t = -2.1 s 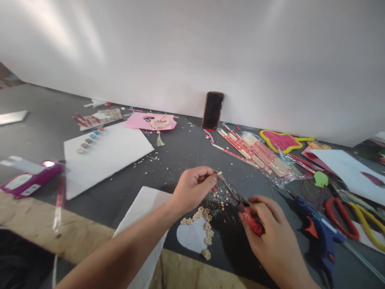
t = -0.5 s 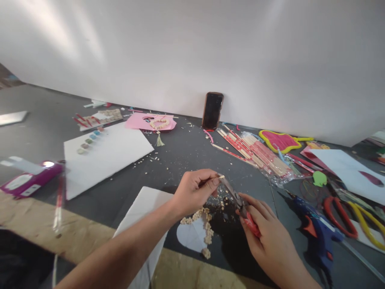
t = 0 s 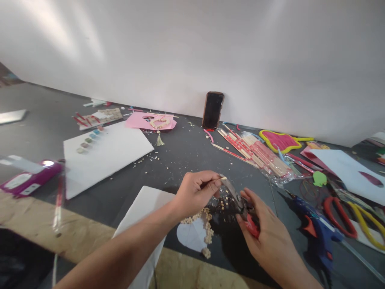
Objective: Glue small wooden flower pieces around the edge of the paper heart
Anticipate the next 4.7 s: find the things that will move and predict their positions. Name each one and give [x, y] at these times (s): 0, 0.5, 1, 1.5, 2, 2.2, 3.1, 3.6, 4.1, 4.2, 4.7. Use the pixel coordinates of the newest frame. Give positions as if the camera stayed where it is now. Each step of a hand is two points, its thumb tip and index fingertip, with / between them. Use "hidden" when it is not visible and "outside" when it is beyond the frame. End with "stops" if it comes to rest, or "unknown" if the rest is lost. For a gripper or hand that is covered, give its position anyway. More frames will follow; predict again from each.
left hand: [220, 180]/[219, 197] [223, 183]/[222, 200] [221, 181]/[226, 191] [222, 183]/[227, 194] [221, 184]/[226, 189] [222, 184]/[226, 193] [221, 184]/[226, 198] [224, 187]/[228, 192] [219, 185]/[226, 191] [221, 185]/[227, 191] [223, 187]/[227, 195]
right hand: [243, 216]/[242, 194] [250, 220]/[242, 202] [248, 216]/[243, 193] [252, 223]/[243, 202] [250, 217]/[243, 195] [250, 218]/[242, 196] [250, 218]/[242, 196] [249, 219]/[241, 202] [248, 217]/[240, 196] [247, 217]/[240, 196] [248, 220]/[239, 201]

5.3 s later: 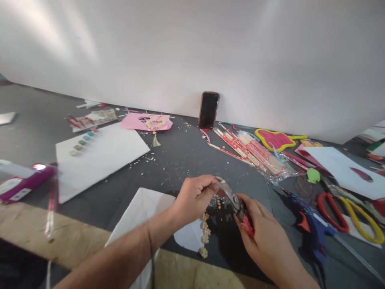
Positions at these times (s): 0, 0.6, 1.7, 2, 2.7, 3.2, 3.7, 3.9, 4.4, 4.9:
red-handled pruning shears: [239, 211] [239, 213] [240, 212] [239, 213] [252, 194] [256, 202] stops
thin wooden stick: [218, 183] [216, 185] [218, 184] [215, 186] [209, 170] [188, 154] [200, 153] [200, 153] [191, 151] [186, 148]
left hand: [217, 185]/[225, 196] [219, 185]/[226, 202] [216, 188]/[224, 196] [220, 187]/[225, 198] [210, 168]/[213, 173] [191, 151]/[195, 157] [201, 151]/[205, 158] [200, 150]/[205, 158] [192, 149]/[196, 155] [188, 148]/[191, 152]
right hand: [244, 217]/[235, 197] [244, 221]/[235, 199] [243, 219]/[235, 197] [243, 219]/[236, 205] [247, 199]/[257, 184] [252, 163]/[246, 160] [221, 128]/[223, 125] [220, 127]/[221, 125] [227, 130]/[228, 133] [224, 161]/[226, 158]

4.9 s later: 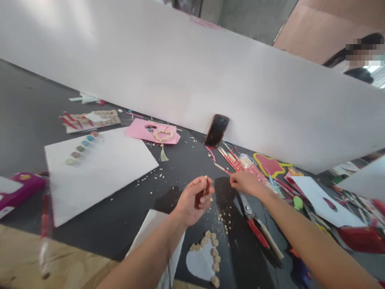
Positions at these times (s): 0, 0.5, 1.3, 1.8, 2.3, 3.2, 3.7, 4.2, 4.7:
left hand: [208, 179]/[209, 183] [211, 183]/[212, 186] [212, 185]/[213, 187] [212, 185]/[213, 186] [213, 185]/[213, 187] [213, 185]/[213, 187] [209, 179]/[210, 183] [208, 182]/[203, 187] [207, 182]/[203, 187]
right hand: [228, 183]/[228, 180] [232, 214]/[226, 217] [231, 214]/[225, 215] [226, 211]/[222, 217] [228, 213]/[223, 216] [227, 212]/[224, 216] [228, 182]/[227, 185] [150, 139]/[153, 136] [150, 136]/[152, 132]

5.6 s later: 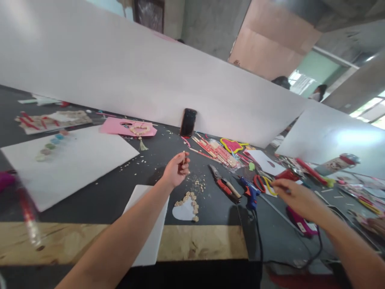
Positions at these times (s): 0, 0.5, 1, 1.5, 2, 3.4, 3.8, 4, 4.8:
red-handled pruning shears: [224, 184] [223, 183] [230, 175] [225, 167] [211, 179] [208, 185] stops
thin wooden stick: [183, 153] [188, 155] [192, 155] [198, 154] [194, 157] [196, 163] stops
left hand: [186, 153]/[186, 154] [190, 156]/[191, 156] [195, 156]/[195, 157] [199, 155]/[201, 158] [195, 156]/[195, 161] [198, 162]/[196, 170] stops
right hand: [274, 186]/[270, 186] [232, 191]/[229, 188] [227, 179]/[230, 183] [227, 173]/[221, 169] [218, 189]/[209, 180] [213, 189]/[208, 175] [217, 189]/[210, 174] stops

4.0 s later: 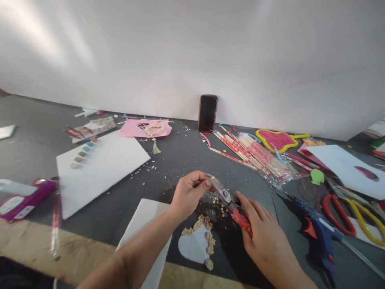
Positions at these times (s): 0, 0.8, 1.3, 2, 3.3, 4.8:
red-handled pruning shears: [233, 209] [232, 209] [233, 208] [232, 208] [249, 194] [236, 205]
thin wooden stick: [209, 180] [210, 180] [210, 180] [213, 187] [207, 174] [208, 175]
left hand: [212, 179]/[212, 185] [213, 179]/[213, 190] [212, 181]/[213, 187] [215, 185]/[215, 194] [210, 174]/[210, 178] [210, 175]/[212, 180]
right hand: [250, 221]/[236, 193] [249, 225]/[234, 196] [251, 223]/[235, 193] [247, 222]/[234, 200] [247, 204]/[246, 194] [250, 220]/[234, 206]

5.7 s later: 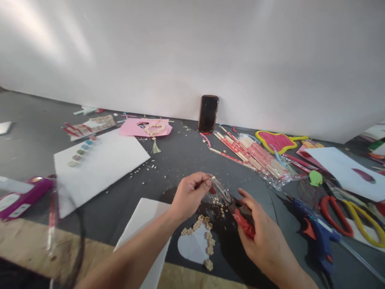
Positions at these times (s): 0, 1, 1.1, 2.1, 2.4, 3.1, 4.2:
right hand: [243, 219]/[237, 200] [247, 221]/[236, 194] [248, 222]/[236, 194] [246, 222]/[235, 195] [249, 226]/[236, 200] [246, 220]/[235, 193] [247, 222]/[235, 194]

